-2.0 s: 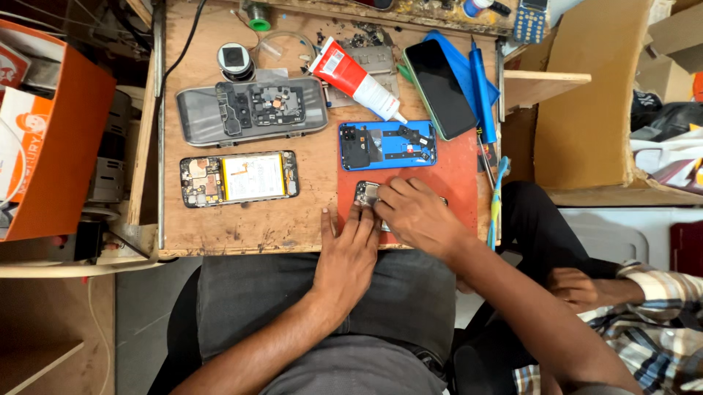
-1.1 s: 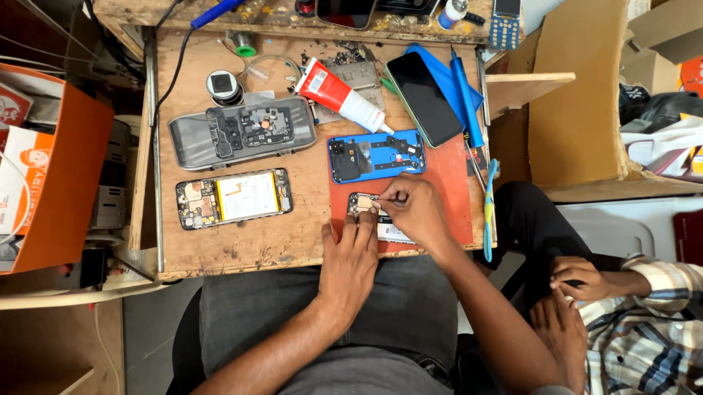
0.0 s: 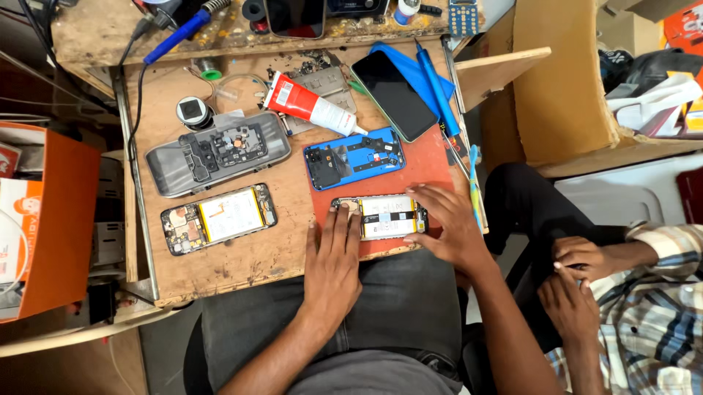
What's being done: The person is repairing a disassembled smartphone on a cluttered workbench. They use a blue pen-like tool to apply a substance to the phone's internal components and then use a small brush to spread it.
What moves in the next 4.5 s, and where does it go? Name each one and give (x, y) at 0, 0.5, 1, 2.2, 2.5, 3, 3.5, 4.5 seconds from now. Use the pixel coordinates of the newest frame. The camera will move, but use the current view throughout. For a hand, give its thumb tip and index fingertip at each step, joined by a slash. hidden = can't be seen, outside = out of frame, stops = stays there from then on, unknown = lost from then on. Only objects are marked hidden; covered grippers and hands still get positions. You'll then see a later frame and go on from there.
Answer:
small black phone speaker module: (378, 145) (378, 145) (377, 140) (387, 149) (401, 148) (389, 160) (408, 179) (378, 203)
left hand: (347, 260)/(352, 212) (356, 252)/(354, 210) (359, 239)/(348, 203) (371, 155)/(374, 145) (374, 165)/(374, 148) (380, 166)/(384, 146) (385, 189)/(396, 173) (365, 219)/(362, 211)
right hand: (406, 242)/(409, 190) (435, 232)/(459, 166) (395, 153)/(395, 134) (402, 149)/(404, 141) (417, 152)/(419, 142) (402, 167)/(408, 158) (418, 181)/(426, 177) (489, 186)/(493, 184)

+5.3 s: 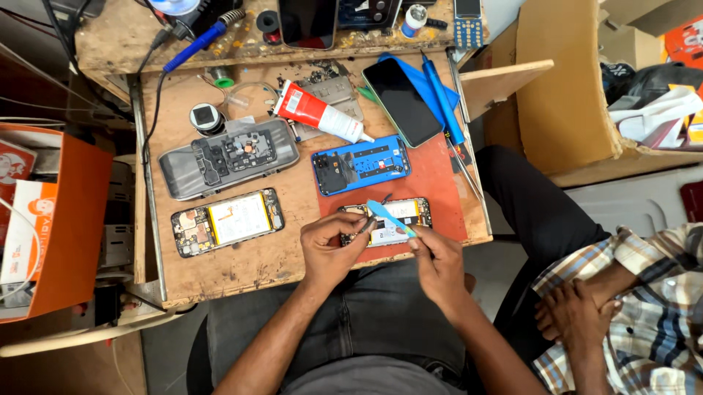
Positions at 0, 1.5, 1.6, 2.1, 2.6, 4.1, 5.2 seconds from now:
blue and yellow toothbrush: (404, 228) (442, 179) stops
small black phone speaker module: (368, 224) (440, 219) (431, 220) (423, 219) (423, 216) (424, 220) (413, 213)
left hand: (366, 228)/(359, 230) (383, 252)/(376, 208) (379, 250)/(371, 206) (373, 247)/(369, 200) (396, 257)/(399, 215) (411, 241)/(424, 214) (402, 243)/(414, 212)
right hand: (411, 239)/(409, 228) (447, 216)/(452, 195) (437, 216)/(439, 198) (424, 220)/(422, 198) (422, 216)/(425, 193) (428, 198)/(426, 192) (433, 235)/(434, 214)

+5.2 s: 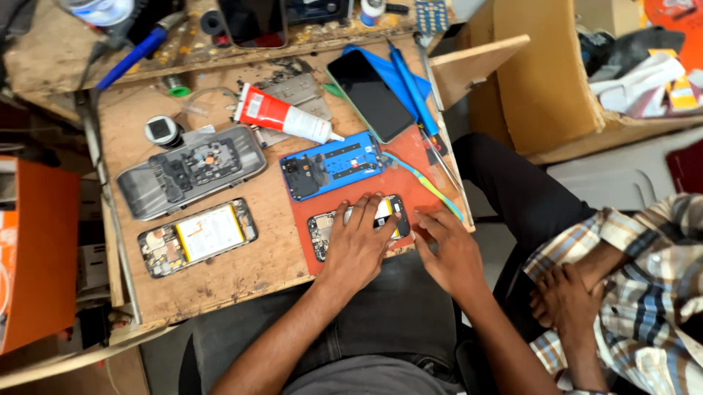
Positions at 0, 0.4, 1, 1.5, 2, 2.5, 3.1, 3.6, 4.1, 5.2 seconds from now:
blue electric screwdriver: (413, 89) (413, 89) (416, 89) (438, 181) (427, 158) (379, 146) (391, 157) (398, 158) (417, 159) (415, 170)
left hand: (385, 244)/(395, 212) (377, 243)/(390, 212) (376, 242)/(386, 212) (372, 242)/(386, 211) (386, 244)/(384, 212) (358, 224)/(351, 203) (350, 190)/(342, 175) (346, 181)/(341, 178) (340, 189)/(338, 176) (350, 197)/(347, 196)
right hand: (416, 235)/(415, 213) (408, 237)/(412, 216) (433, 116)/(443, 104) (484, 163)/(491, 147) (420, 157)/(497, 131) (377, 147)/(434, 111) (394, 153)/(467, 122) (397, 156)/(475, 128) (409, 157)/(490, 130) (411, 173)/(508, 128)

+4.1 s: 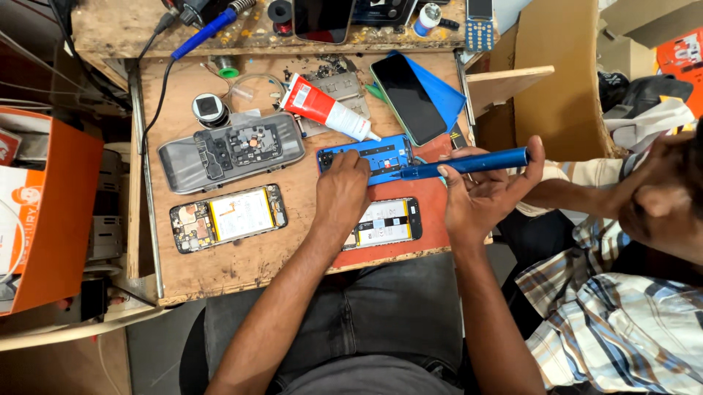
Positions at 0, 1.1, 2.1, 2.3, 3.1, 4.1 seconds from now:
blue electric screwdriver: (465, 165) (476, 174) (452, 189) (462, 186) (479, 183) (480, 174)
left hand: (363, 187)/(363, 175) (378, 196)/(375, 195) (379, 212)/(374, 202) (383, 216)/(376, 203) (403, 238)/(384, 201) (415, 273)/(413, 224)
right hand: (443, 163)/(532, 145) (453, 178)/(557, 145) (429, 199)/(511, 149) (438, 193)/(530, 145) (454, 192)/(553, 143) (459, 180)/(530, 136)

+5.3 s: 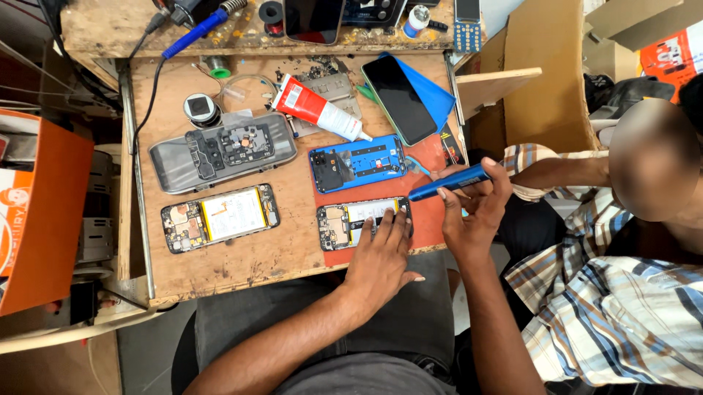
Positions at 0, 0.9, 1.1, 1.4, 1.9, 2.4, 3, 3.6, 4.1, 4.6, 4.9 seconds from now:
blue electric screwdriver: (450, 181) (451, 146) (431, 136) (443, 141) (453, 177) (455, 190) (445, 203) (453, 209) (464, 214) (452, 238) (455, 238)
left hand: (419, 279)/(406, 222) (403, 244)/(404, 219) (386, 228)/(391, 210) (353, 194)/(359, 179) (373, 204)/(370, 195) (376, 217)/(371, 212) (374, 227)/(375, 223) (386, 242)/(388, 221) (383, 247)/(387, 196) (382, 239)/(383, 199) (360, 178)/(358, 174)
right hand: (441, 186)/(484, 160) (444, 147)/(512, 124) (427, 137)/(487, 111) (438, 137)/(507, 114) (453, 173)/(525, 149) (450, 190)/(518, 161) (435, 209)/(491, 172) (442, 218)/(498, 178) (457, 219)/(508, 185) (443, 242)/(490, 229) (445, 242)/(494, 229)

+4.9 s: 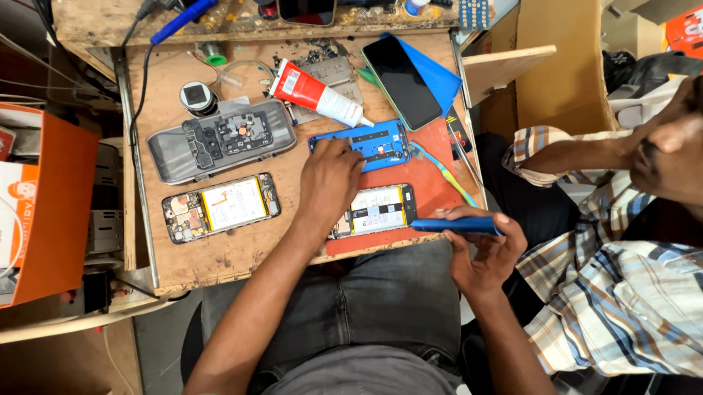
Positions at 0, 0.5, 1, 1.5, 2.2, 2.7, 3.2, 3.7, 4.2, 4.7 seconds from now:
blue electric screwdriver: (457, 225) (456, 226) (454, 219) (479, 214) (489, 207) (478, 202) (464, 196) (451, 205) (451, 203) (474, 192)
left hand: (361, 166)/(358, 161) (368, 158)/(364, 157) (355, 156)/(356, 151) (368, 183)/(376, 174) (400, 215)/(399, 197) (402, 215)/(402, 197) (335, 165)/(342, 156) (357, 162)/(354, 155) (356, 157)/(357, 152) (357, 150)/(352, 142)
right hand: (447, 230)/(497, 215) (445, 231)/(492, 218) (445, 226)/(489, 204) (469, 218)/(539, 200) (486, 207)/(570, 195) (471, 206)/(549, 186) (456, 200)/(509, 169) (443, 208)/(485, 186) (441, 209)/(486, 187) (464, 196)/(525, 172)

